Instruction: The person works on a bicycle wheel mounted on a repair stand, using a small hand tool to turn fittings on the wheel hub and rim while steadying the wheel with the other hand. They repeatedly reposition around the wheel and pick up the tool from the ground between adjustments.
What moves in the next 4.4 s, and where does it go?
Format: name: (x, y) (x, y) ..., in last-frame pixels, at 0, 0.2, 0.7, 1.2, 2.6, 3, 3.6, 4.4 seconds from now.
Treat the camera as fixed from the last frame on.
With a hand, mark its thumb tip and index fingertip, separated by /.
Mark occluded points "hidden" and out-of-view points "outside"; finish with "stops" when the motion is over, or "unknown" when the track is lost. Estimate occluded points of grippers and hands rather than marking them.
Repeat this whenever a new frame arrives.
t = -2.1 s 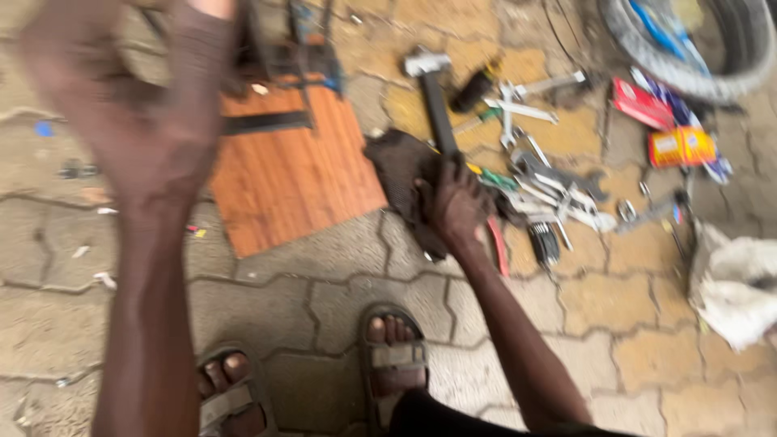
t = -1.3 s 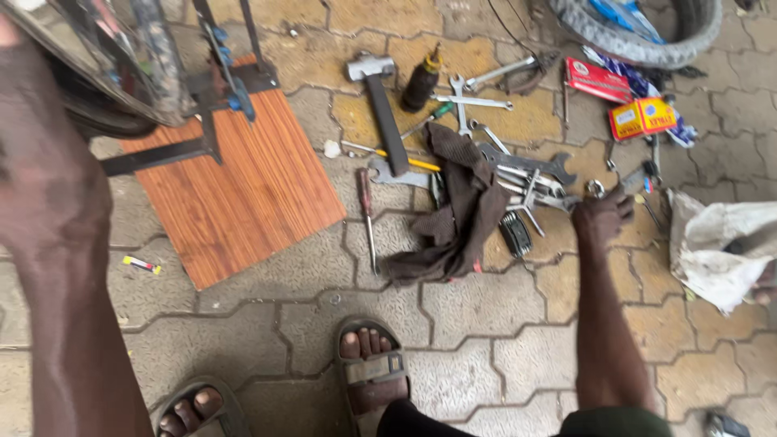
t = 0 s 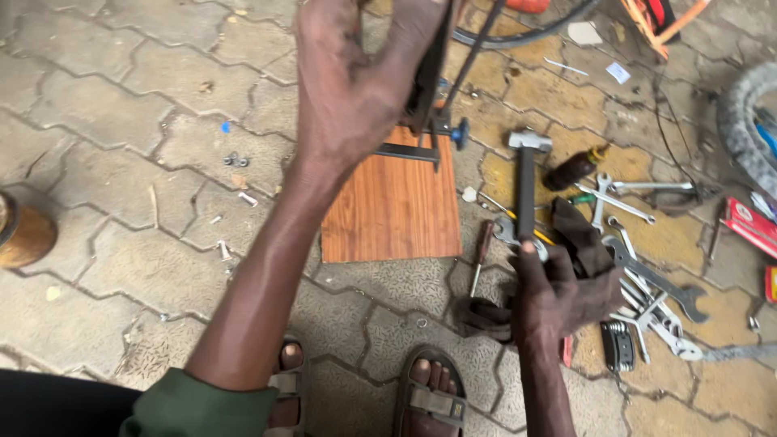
round silver spoke wrench: (533, 249) (487, 196) (407, 151) (435, 177) (439, 138) (445, 136) (451, 129) (479, 119)
black spoked bicycle wheel without tire: (410, 63) (415, 58) (404, 67) (397, 75) (400, 65) (396, 64) (397, 41) (394, 22)
blue truing stand adjustment knob: (459, 134) (459, 134) (459, 134) (459, 134) (441, 141) stops
right hand: (532, 247)/(532, 247) (492, 205)/(493, 204) (438, 158)/(451, 164) (468, 187)/(463, 187) (441, 162)/(460, 160) (448, 153)/(459, 159) (445, 150)/(455, 154) (471, 154)/(475, 146)

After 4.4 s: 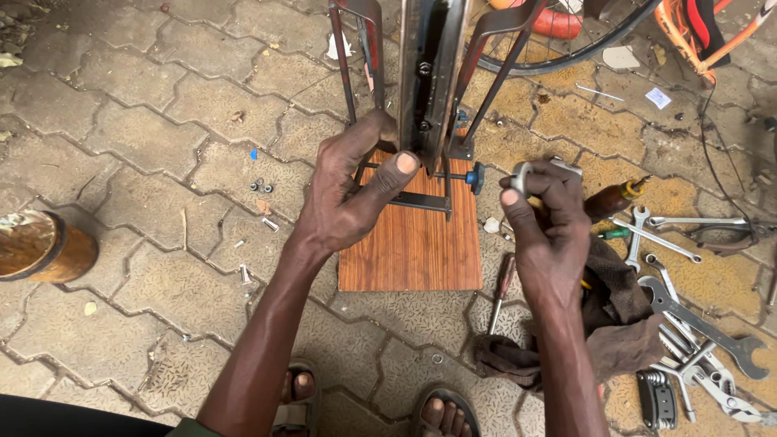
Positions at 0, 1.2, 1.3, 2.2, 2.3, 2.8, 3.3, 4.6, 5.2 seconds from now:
round silver spoke wrench: (521, 180) (543, 168) (538, 170) (515, 58) (512, 43) hidden hidden outside hidden
black spoked bicycle wheel without tire: (431, 73) (427, 63) (429, 65) outside outside outside outside outside outside
left hand: (415, 159)/(413, 158) (414, 160)/(412, 153) (414, 162)/(412, 154) (431, 91)/(416, 48) (432, 71)/(415, 27) outside outside outside (435, 31)/outside
right hand: (507, 195)/(511, 187) (503, 184)/(547, 137) (502, 186)/(545, 135) (488, 96)/(529, 19) (481, 82)/(528, 4) outside outside outside outside

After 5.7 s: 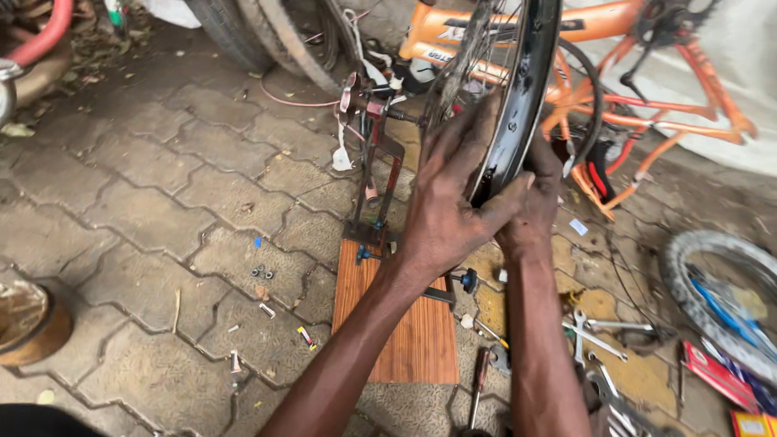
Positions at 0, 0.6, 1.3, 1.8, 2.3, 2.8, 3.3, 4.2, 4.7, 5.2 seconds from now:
round silver spoke wrench: hidden hidden hidden hidden (494, 140) (493, 135) (494, 133) (492, 128) (495, 122) (488, 129)
black spoked bicycle wheel without tire: (504, 97) (505, 127) (516, 134) (519, 136) (498, 158) (494, 160) (496, 155) (499, 153) (489, 137) (501, 128)
left hand: (521, 182)/(491, 99) (506, 143)/(489, 95) (513, 114)/(511, 79) (517, 133)/(511, 92) (480, 133)/(497, 139) (480, 130)/(491, 147) (482, 121)/(503, 135) (473, 133)/(489, 118) (480, 219)/(472, 198) (501, 195)/(490, 171)
right hand: (508, 156)/(516, 127) (521, 114)/(518, 120) (494, 151)/(490, 144) (502, 150)/(515, 133) (483, 163)/(504, 143) (484, 150)/(516, 135) (484, 151)/(516, 131) (483, 146)/(500, 114) (493, 106)/(495, 95) (530, 115)/(542, 108)

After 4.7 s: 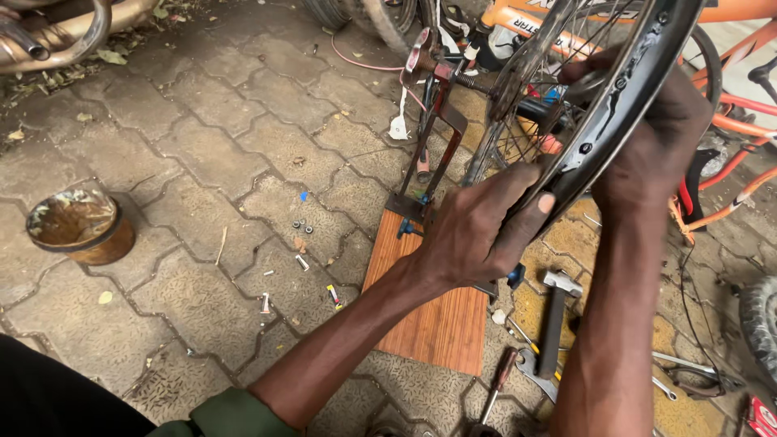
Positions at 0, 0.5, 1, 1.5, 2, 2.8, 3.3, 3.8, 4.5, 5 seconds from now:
round silver spoke wrench: (588, 85) (575, 97) (565, 106) (567, 119) hidden hidden hidden (646, 199) (562, 292) (557, 283)
black spoked bicycle wheel without tire: (577, 103) (596, 91) (603, 94) (605, 79) (594, 87) (587, 118) (565, 177) (553, 208) (530, 217) (530, 217)
left hand: (545, 199)/(539, 175) (580, 170)/(569, 144) (584, 152)/(574, 83) (583, 158)/(550, 75) (564, 82)/(585, 129) (565, 96)/(550, 62) (632, 91)/(615, 65) (557, 183)/(556, 132) (494, 242)/(475, 218) (509, 246)/(481, 229)
right hand: (590, 66)/(596, 51) (637, 81)/(655, 74) (570, 132)/(570, 108) (569, 120)/(583, 89) (580, 149)/(598, 86) (570, 147)/(584, 95) (567, 119)/(572, 121) (625, 212)/(637, 195) (548, 302)/(545, 294) (552, 289)/(541, 286)

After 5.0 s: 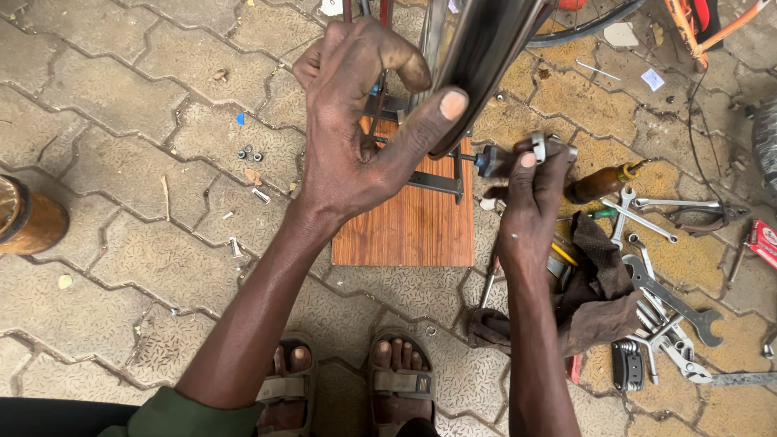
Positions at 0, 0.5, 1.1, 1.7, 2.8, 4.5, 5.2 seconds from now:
round silver spoke wrench: (538, 147) (531, 148) (542, 142) (526, 134) (526, 138) (538, 140) (519, 141)
black spoked bicycle wheel without tire: (480, 61) (470, 55) (470, 54) (468, 57) (476, 49) hidden (465, 55)
left hand: (456, 111)/(419, 97) (453, 114)/(434, 111) (441, 133)/(430, 124) (446, 129)/(435, 121) (435, 101)/(421, 2) unknown
right hand: (532, 155)/(519, 154) (488, 173)/(512, 148) (481, 167)/(523, 142) (500, 151)/(510, 134) (498, 153)/(518, 141) (491, 157)/(519, 138) (488, 156)/(512, 138)

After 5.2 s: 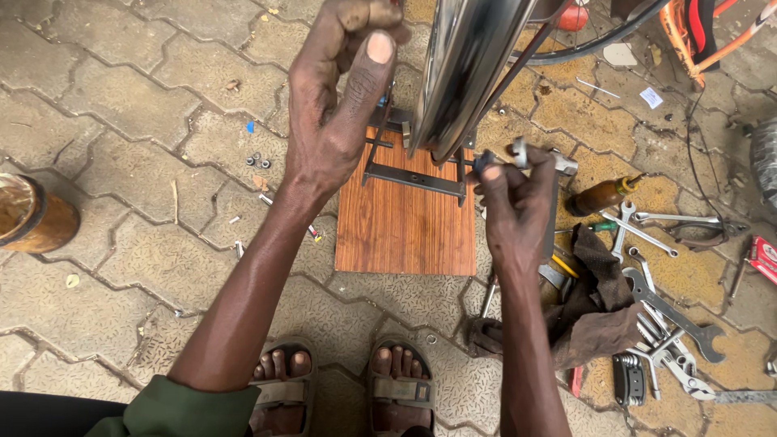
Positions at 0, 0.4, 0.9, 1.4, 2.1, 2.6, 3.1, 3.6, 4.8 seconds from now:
round silver spoke wrench: (520, 152) (532, 148) (525, 152) (530, 150) (539, 149) (536, 147) (536, 148) (540, 148) (517, 56)
black spoked bicycle wheel without tire: (467, 67) (475, 67) (482, 68) (476, 63) (477, 67) (452, 69) (453, 67) (456, 65) outside
left hand: (379, 60)/(390, 27) (431, 55)/(422, 1) (470, 64)/(455, 17) (454, 88)/(456, 3) (453, 103)/(462, 46) (428, 164)/(437, 138) (437, 139)/(417, 140) (438, 149)/(426, 142) (462, 67)/(466, 50)
right hand: (489, 165)/(513, 149) (497, 163)/(518, 146) (490, 167)/(518, 150) (490, 163)/(517, 148) (483, 179)/(525, 149) (481, 181)/(529, 143) (482, 180)/(527, 145) (497, 177)/(534, 144) (494, 85)/(522, 60)

